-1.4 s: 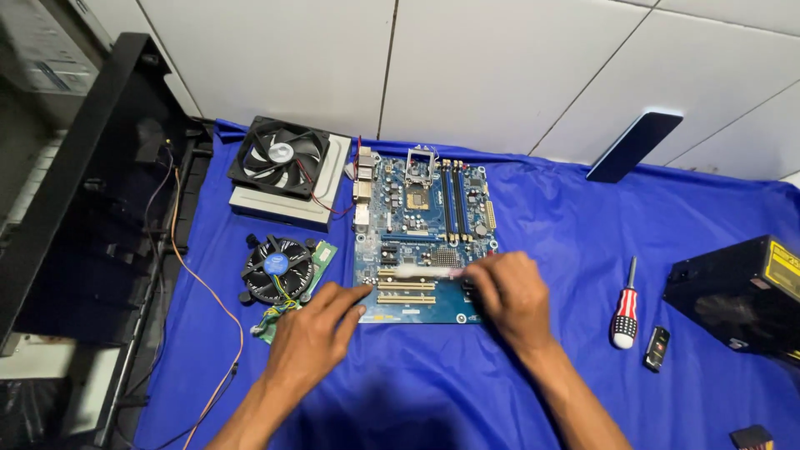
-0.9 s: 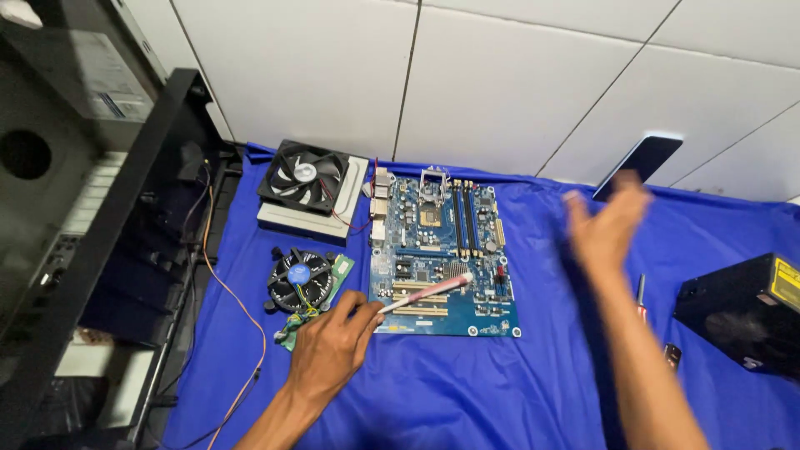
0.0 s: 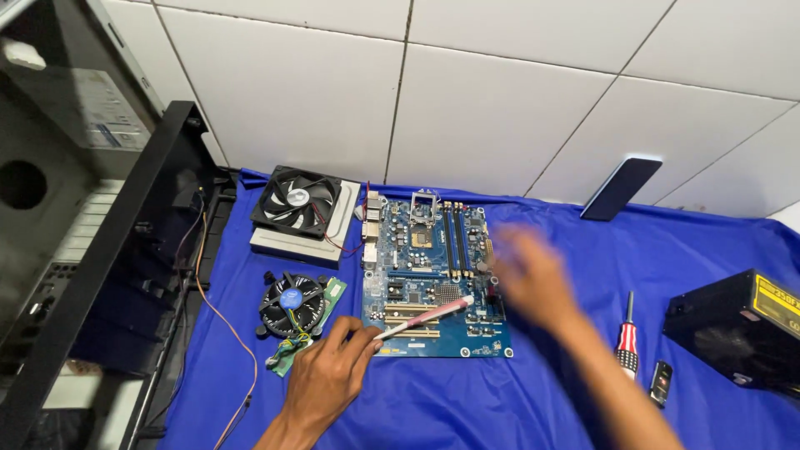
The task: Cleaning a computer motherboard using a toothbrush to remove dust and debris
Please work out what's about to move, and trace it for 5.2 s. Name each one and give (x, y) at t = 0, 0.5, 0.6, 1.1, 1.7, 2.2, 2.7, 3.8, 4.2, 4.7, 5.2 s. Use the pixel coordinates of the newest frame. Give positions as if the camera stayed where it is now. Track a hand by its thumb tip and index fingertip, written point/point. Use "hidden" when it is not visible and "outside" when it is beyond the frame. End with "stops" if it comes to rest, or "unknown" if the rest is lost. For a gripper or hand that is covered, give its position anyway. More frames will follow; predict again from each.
pink and white toothbrush: (416, 321) (486, 288) (495, 290) (488, 302) (491, 290) (475, 299) (496, 299) (503, 282) (517, 274) (490, 260) (496, 241)
left hand: (377, 341)/(378, 329) (381, 342)/(380, 306) (381, 344)/(382, 313) (380, 345)/(381, 323) (378, 343)/(381, 321) (378, 344)/(382, 321) (379, 350)/(382, 329) (383, 340)/(380, 326) stops
right hand: (495, 260)/(495, 233) (494, 290)/(507, 288) (508, 292)/(520, 293) (506, 295)/(517, 303) (521, 280)/(533, 300) (508, 288)/(519, 308) (537, 292)/(539, 311) (534, 273)/(547, 296) (546, 272)/(560, 296) (513, 277)/(503, 262) (516, 237)/(505, 236)

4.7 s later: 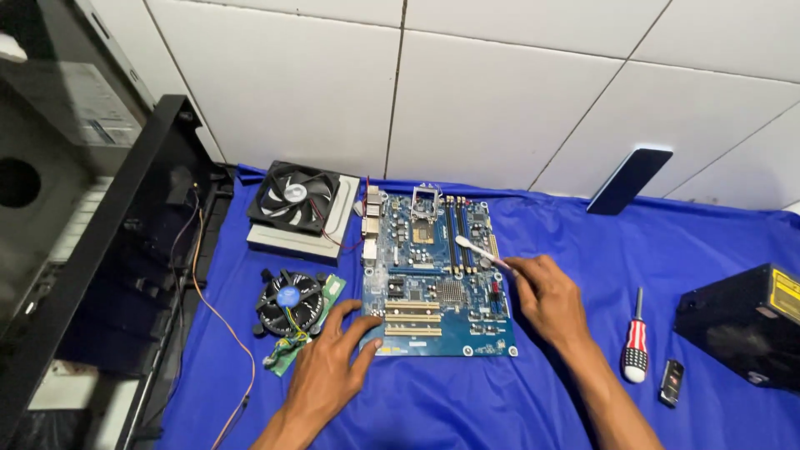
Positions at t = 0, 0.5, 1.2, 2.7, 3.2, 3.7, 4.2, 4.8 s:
pink and white toothbrush: (492, 257) (499, 238) (457, 227) (494, 299) (540, 264) (562, 254) (597, 256) (591, 272)
blue computer motherboard: (435, 273) (435, 273) (435, 273) (433, 269) (458, 268) (467, 287) (482, 290) (457, 329)
left hand: (379, 342)/(380, 323) (378, 340)/(380, 321) (376, 339)/(379, 320) (369, 224)/(365, 207) (395, 202)/(366, 174) (388, 241)/(360, 226) (414, 208)/(392, 188) (386, 284)/(378, 304)
right hand: (516, 275)/(505, 259) (519, 233)/(508, 232) (482, 209)/(483, 202) (496, 309)/(518, 307) (532, 298)/(535, 298) (551, 289)/(543, 291) (570, 292)/(568, 291) (598, 275)/(578, 287)

